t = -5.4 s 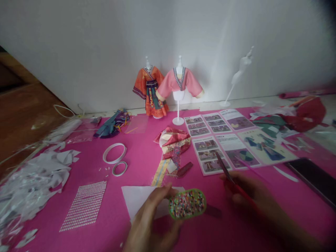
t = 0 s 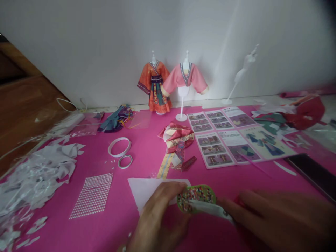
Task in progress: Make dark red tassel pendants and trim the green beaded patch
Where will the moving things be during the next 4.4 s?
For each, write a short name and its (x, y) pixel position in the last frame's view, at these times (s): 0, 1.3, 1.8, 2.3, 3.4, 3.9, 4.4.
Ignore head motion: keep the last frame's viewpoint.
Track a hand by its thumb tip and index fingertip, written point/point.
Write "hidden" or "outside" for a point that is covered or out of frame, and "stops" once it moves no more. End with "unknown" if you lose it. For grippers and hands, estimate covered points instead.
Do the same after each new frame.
red-handled scissors: (225, 213) hidden hidden hidden (219, 208) stops

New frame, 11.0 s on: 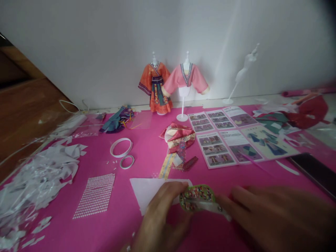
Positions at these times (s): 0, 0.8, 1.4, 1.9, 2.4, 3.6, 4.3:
green oval bead tray: (197, 197) (197, 198) (197, 197) (176, 174) (182, 178) stops
red-handled scissors: (220, 209) (220, 209) (221, 209) (241, 203) hidden (235, 201) (231, 200)
left hand: (183, 209)/(184, 188) (184, 209)/(183, 187) (184, 206)/(186, 186) (169, 183)/(168, 167) (173, 183)/(177, 172) (211, 234)/(206, 202) (212, 231)/(209, 200)
right hand: (244, 213)/(221, 208) (243, 214)/(220, 207) (243, 214)/(222, 210) (267, 216)/(241, 209) unknown

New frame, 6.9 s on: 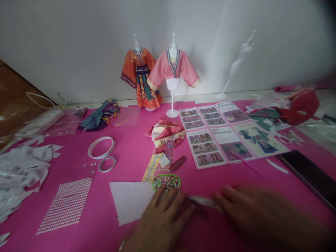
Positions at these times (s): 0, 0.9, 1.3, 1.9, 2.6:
red-handled scissors: (215, 204) (216, 203) (224, 184) (221, 182) (225, 186)
left hand: (197, 244)/(195, 206) (192, 236)/(195, 205) (195, 239)/(197, 205) (169, 207)/(175, 200) (166, 202)/(171, 204)
right hand: (241, 210)/(226, 214) (242, 208)/(224, 210) (238, 193)/(227, 192) (235, 194)/(218, 181) (195, 205)/(208, 216)

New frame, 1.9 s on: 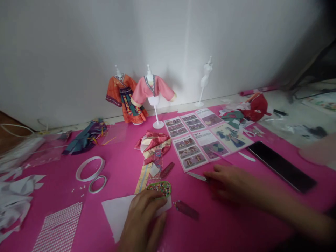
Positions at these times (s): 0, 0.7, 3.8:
left hand: (163, 213)/(167, 204) (158, 208)/(163, 209) (161, 210)/(160, 225)
right hand: (219, 189)/(205, 180) (186, 206)/(198, 213) (159, 212)/(165, 199)

